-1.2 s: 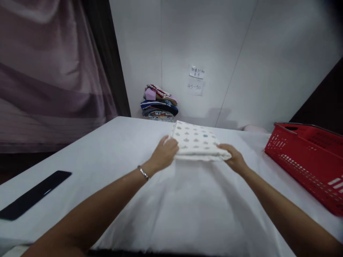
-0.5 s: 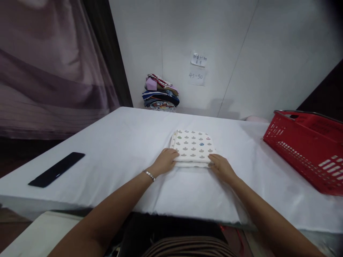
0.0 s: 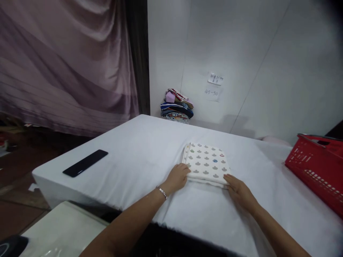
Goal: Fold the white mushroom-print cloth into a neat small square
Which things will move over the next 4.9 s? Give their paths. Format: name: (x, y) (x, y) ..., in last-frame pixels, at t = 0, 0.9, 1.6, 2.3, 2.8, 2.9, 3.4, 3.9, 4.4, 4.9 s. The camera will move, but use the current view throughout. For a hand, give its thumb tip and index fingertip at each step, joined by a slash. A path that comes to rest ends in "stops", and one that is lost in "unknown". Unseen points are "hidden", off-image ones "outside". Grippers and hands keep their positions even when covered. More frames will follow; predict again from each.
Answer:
white mushroom-print cloth: (206, 163) (200, 163) (199, 161) (201, 160) stops
left hand: (184, 177)/(191, 175) (189, 163)/(184, 162) (184, 163)/(183, 165) (181, 164)/(181, 158) (181, 162)/(182, 160) (181, 162)/(182, 160) (181, 161)/(182, 160) (181, 161)/(182, 160) (185, 159)/(186, 156) (194, 163)/(193, 158)
right hand: (229, 186)/(223, 178) (191, 146)/(191, 145) (187, 142)/(189, 141) (188, 146)/(187, 141) (182, 153)/(182, 147) (183, 153)/(182, 147) (182, 149)/(185, 144) (189, 154)/(191, 148) (189, 167)/(190, 158) (206, 168)/(206, 161)

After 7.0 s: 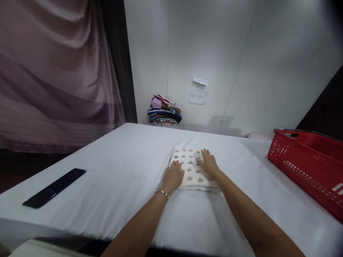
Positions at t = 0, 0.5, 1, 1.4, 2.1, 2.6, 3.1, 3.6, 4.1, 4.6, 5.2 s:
left hand: (183, 170)/(182, 164) (182, 160)/(181, 160) (177, 152)/(174, 154) (178, 151)/(175, 147) (185, 156)/(179, 150) (185, 156)/(179, 150) (185, 156)/(179, 150) (188, 155)/(182, 149) (190, 167)/(186, 160) (189, 167)/(186, 160) (187, 164)/(180, 156)

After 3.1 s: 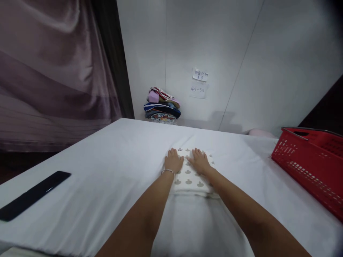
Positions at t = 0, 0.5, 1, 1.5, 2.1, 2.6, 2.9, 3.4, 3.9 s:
left hand: (182, 157)/(176, 150) (186, 156)/(179, 149) (187, 170)/(183, 161) (186, 170)/(183, 161) (184, 167)/(177, 157) (183, 167)/(175, 157) (184, 167)/(176, 157) (188, 158)/(178, 150) (187, 158)/(178, 151)
right hand: (188, 160)/(192, 152) (187, 172)/(190, 162) (198, 177)/(198, 168) (203, 182)/(204, 172) (203, 183)/(204, 173) (195, 158)/(199, 152) (195, 159)/(198, 152) (195, 160)/(198, 152) (190, 158)/(192, 151)

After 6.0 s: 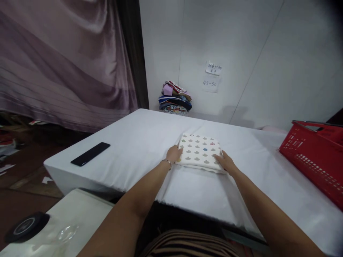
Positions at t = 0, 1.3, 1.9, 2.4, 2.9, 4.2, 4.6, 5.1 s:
white mushroom-print cloth: (200, 151) (209, 155) (211, 155) (212, 153) (211, 156) (213, 157) (210, 156) (209, 156)
left hand: (182, 149)/(179, 149) (189, 145)/(187, 151) (187, 143)/(185, 149) (191, 141)/(189, 135) (193, 145)/(192, 140) (196, 155)/(192, 151) (196, 157)/(192, 157) (195, 158)/(192, 155)
right hand: (215, 155)/(220, 150) (189, 173)/(190, 161) (190, 175)/(189, 163) (189, 174)/(189, 161) (210, 180)/(207, 168) (232, 165)/(236, 160) (202, 145)/(201, 138) (193, 146)/(193, 141)

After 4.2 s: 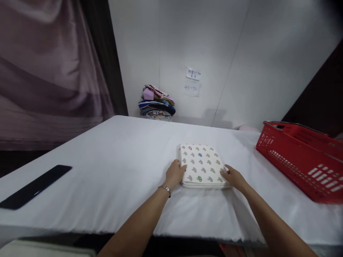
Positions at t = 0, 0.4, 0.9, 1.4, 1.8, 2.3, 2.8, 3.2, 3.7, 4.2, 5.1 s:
left hand: (185, 166)/(180, 162) (185, 169)/(181, 168) (184, 170)/(181, 167) (183, 169)/(186, 166) (183, 168)/(185, 166) (182, 168)/(184, 167) (186, 168)/(188, 167) (197, 184)/(198, 180) (198, 183)/(199, 183) (198, 182)/(199, 182) (195, 183)/(199, 187)
right hand: (221, 171)/(224, 165) (190, 154)/(188, 146) (181, 156)/(180, 149) (192, 149)/(193, 143) (198, 150)/(199, 146) (210, 152)/(211, 149) (224, 172)/(223, 165) (219, 182)/(214, 178) (221, 185)/(215, 182) (221, 184)/(214, 180) (222, 183)/(216, 179)

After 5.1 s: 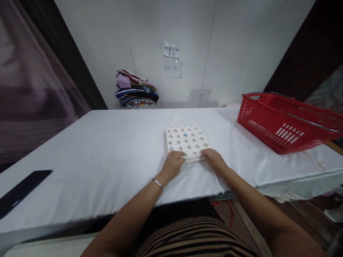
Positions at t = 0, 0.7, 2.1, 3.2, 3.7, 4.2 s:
left hand: (180, 160)/(184, 162) (184, 159)/(186, 161) (184, 162)/(187, 163) (187, 157)/(185, 158) stops
right hand: (205, 155)/(199, 153) (204, 156)/(200, 158) (204, 159)/(200, 159) (198, 160)/(194, 159) (210, 151)/(206, 151) (215, 145)/(212, 145)

